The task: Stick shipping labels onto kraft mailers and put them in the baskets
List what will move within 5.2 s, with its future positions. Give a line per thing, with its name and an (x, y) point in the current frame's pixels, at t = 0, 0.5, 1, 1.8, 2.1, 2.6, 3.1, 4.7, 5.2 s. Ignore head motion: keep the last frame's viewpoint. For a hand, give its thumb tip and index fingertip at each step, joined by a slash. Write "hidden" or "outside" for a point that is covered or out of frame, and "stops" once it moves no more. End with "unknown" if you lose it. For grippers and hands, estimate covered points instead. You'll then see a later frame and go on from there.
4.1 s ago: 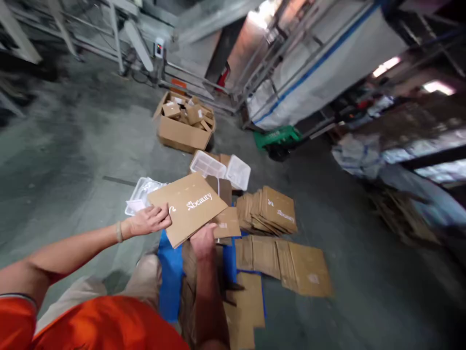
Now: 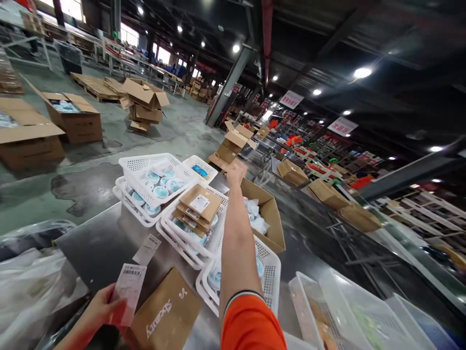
strip of shipping labels: (127, 294) (140, 279) outside outside outside (128, 344) (138, 348) outside outside
left hand: (126, 300)/(127, 295) (138, 297)/(136, 279) outside outside outside/(116, 342) (119, 338)/(117, 327) outside outside unknown
right hand: (223, 162)/(224, 161) (160, 268)/(167, 253) (134, 344)/outside outside/(123, 348) outside outside (144, 344)/(152, 329) (147, 339)/(151, 319) (151, 329)/(158, 310)

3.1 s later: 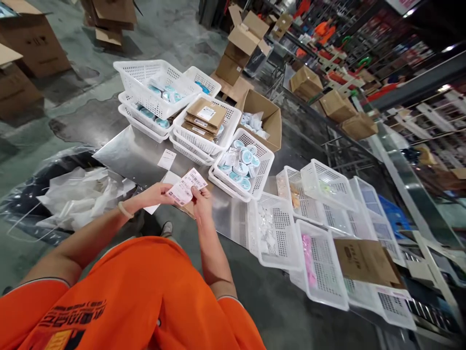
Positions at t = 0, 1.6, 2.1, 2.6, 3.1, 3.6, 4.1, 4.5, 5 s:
kraft mailer: (191, 204) (191, 204) (191, 204) (194, 191) (196, 193) (220, 212) stops
strip of shipping labels: (185, 188) (146, 230) (158, 216) (168, 204) (171, 205) (167, 205) (160, 223) (164, 219) (171, 207)
left hand: (179, 202)/(180, 196) (145, 232)/(142, 233) unknown
right hand: (188, 186)/(190, 185) (185, 203)/(185, 196) (186, 199)/(188, 191) (206, 195)/(211, 195) (203, 197)/(208, 194) (182, 220)/(186, 214) (163, 218)/(165, 218) (171, 216)/(170, 217) (190, 184)/(190, 186)

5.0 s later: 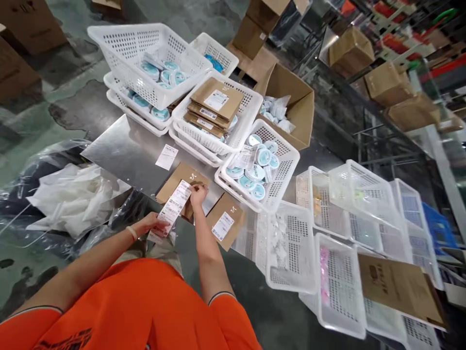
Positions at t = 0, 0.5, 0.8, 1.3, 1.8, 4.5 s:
kraft mailer: (182, 191) (182, 191) (182, 190) (208, 215) (223, 226) hidden
kraft mailer: hidden hidden hidden (181, 194) (181, 194) (225, 222)
strip of shipping labels: (169, 214) (157, 216) (149, 217) (160, 216) (154, 229) (162, 224)
right hand: (191, 186)/(192, 188) (171, 192)/(180, 182) (201, 196)/(204, 193) (223, 221)/(224, 219) (159, 238)/(162, 238) (235, 233)/(240, 228)

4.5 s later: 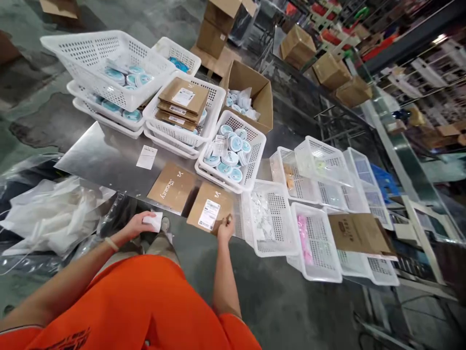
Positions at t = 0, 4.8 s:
kraft mailer: (172, 188) (104, 60)
strip of shipping labels: (152, 222) (79, 188)
left hand: (154, 230)/(156, 219) (85, 174)/(67, 180)
right hand: (222, 218)/(227, 213) (106, 70)/(113, 54)

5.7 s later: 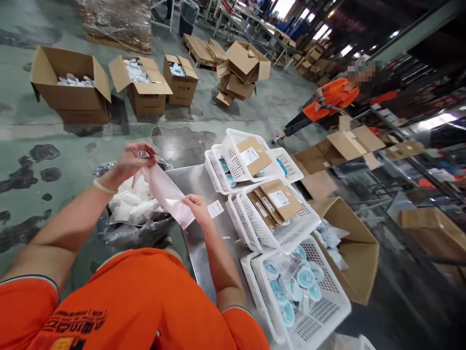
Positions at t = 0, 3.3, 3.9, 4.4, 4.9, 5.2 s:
white barcode shipping label: hidden (288, 261) (288, 261) (289, 264) (294, 254) (247, 233)
left hand: (162, 160)/(154, 156) (206, 218)/(216, 219) (235, 238)/(232, 237) (232, 236)/(230, 235) (264, 244)/(259, 229) (255, 237)/(250, 228)
right hand: (181, 199)/(183, 203) (319, 186)/(331, 179) (336, 332)/(330, 338) (303, 273)/(303, 268) (315, 265)/(308, 260) (317, 227)/(307, 225)

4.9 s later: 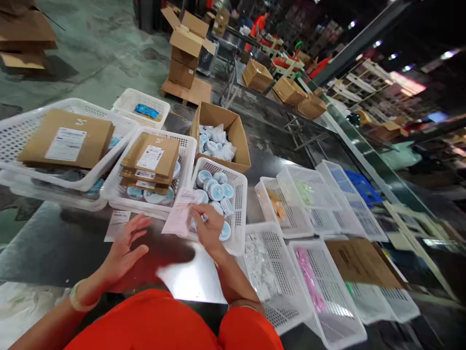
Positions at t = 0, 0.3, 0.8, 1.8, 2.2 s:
white barcode shipping label: (180, 214) (144, 231) (115, 235) outside outside
left hand: (149, 241)/(147, 218) (143, 238)/(144, 223) (112, 238)/(117, 237) outside unknown
right hand: (195, 208)/(190, 207) (168, 180)/(162, 185) (157, 94)/(157, 91) outside unknown

